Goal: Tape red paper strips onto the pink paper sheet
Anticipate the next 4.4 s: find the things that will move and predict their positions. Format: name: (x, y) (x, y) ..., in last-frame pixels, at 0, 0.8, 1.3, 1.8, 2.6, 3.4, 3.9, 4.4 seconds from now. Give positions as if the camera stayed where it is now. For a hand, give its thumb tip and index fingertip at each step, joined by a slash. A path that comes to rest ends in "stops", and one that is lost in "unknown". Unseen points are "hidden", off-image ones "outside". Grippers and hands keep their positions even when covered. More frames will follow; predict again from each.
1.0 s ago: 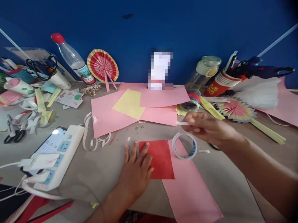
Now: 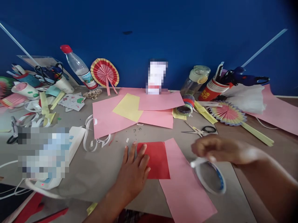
white double-sided tape roll: (210, 176) (181, 161) (179, 161) (179, 161) (180, 160) stops
right hand: (193, 147)/(196, 149) (146, 141)/(149, 145) stops

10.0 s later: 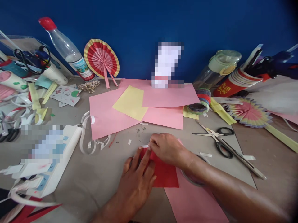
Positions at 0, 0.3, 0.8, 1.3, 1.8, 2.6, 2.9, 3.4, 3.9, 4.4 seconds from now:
right hand: (152, 142)/(155, 149) (153, 143)/(155, 150) (153, 143)/(155, 150) (153, 144)/(155, 148) (152, 144)/(155, 148) (157, 143)/(158, 141) (158, 143)/(158, 143) (156, 142)/(155, 147) (160, 145)/(155, 143) (162, 138)/(157, 130)

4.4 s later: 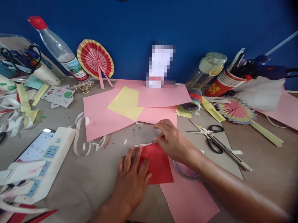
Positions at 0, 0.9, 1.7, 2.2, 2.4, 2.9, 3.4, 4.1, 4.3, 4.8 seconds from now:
white double-sided tape roll: (187, 166) (186, 160) (187, 161) (196, 158) (195, 156) (192, 154) stops
right hand: (157, 137)/(152, 129) (167, 137)/(163, 133) (173, 143)/(174, 147) (174, 143)/(180, 147) (170, 142)/(178, 145) (168, 139)/(176, 142) (167, 138)/(176, 142) (168, 138)/(176, 142) (168, 138)/(175, 142) (167, 138)/(173, 143)

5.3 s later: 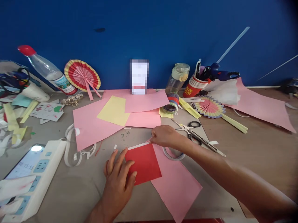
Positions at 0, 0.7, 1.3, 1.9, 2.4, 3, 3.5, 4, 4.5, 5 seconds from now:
white double-sided tape roll: (174, 149) (191, 161) (201, 164) (200, 164) (194, 168) (190, 168) (182, 166) (179, 158) (173, 147) (168, 139)
red paper square: (143, 164) (150, 170) (155, 168) (150, 172) (151, 174) (150, 173) (145, 174) (138, 168) (143, 164) (144, 165)
long pink paper sheet: (174, 178) (174, 178) (173, 183) (178, 188) (178, 188) (178, 188) (167, 188) (159, 194) (158, 189) (158, 189)
left hand: (132, 169)/(134, 164) (140, 150)/(143, 155) (140, 151)/(147, 153) (140, 149)/(142, 154) (154, 151)/(156, 153) (152, 149)/(151, 156) (145, 148)/(144, 155) (142, 145)/(143, 146) (147, 143)/(149, 144) (147, 143)/(149, 145)
right hand: (151, 140)/(158, 142) (160, 139)/(165, 145) (168, 140)/(170, 145) (166, 149)/(159, 142) (165, 151)/(161, 155) (163, 148)/(160, 153) (164, 136)/(162, 140) (169, 136)/(162, 137) unknown

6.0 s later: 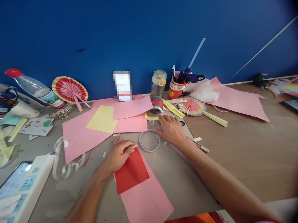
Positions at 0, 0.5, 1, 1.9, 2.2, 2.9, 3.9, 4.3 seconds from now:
red paper square: (131, 170) (132, 170) (139, 162) (125, 140) (112, 134) (100, 130) (114, 133) (111, 133)
left hand: (133, 148)/(136, 149) (131, 149)/(134, 148) (131, 149)/(131, 137) (112, 137)/(112, 138) (106, 142)/(105, 140) (104, 146)/(106, 143) (106, 145)/(111, 142) (107, 145)/(113, 143)
right hand: (156, 128)/(158, 116) (139, 149)/(136, 146) (139, 147)/(138, 147) (147, 132)/(147, 126) (123, 142)/(117, 145) (110, 142)/(106, 146) (115, 140)/(110, 143) (115, 139)/(113, 143)

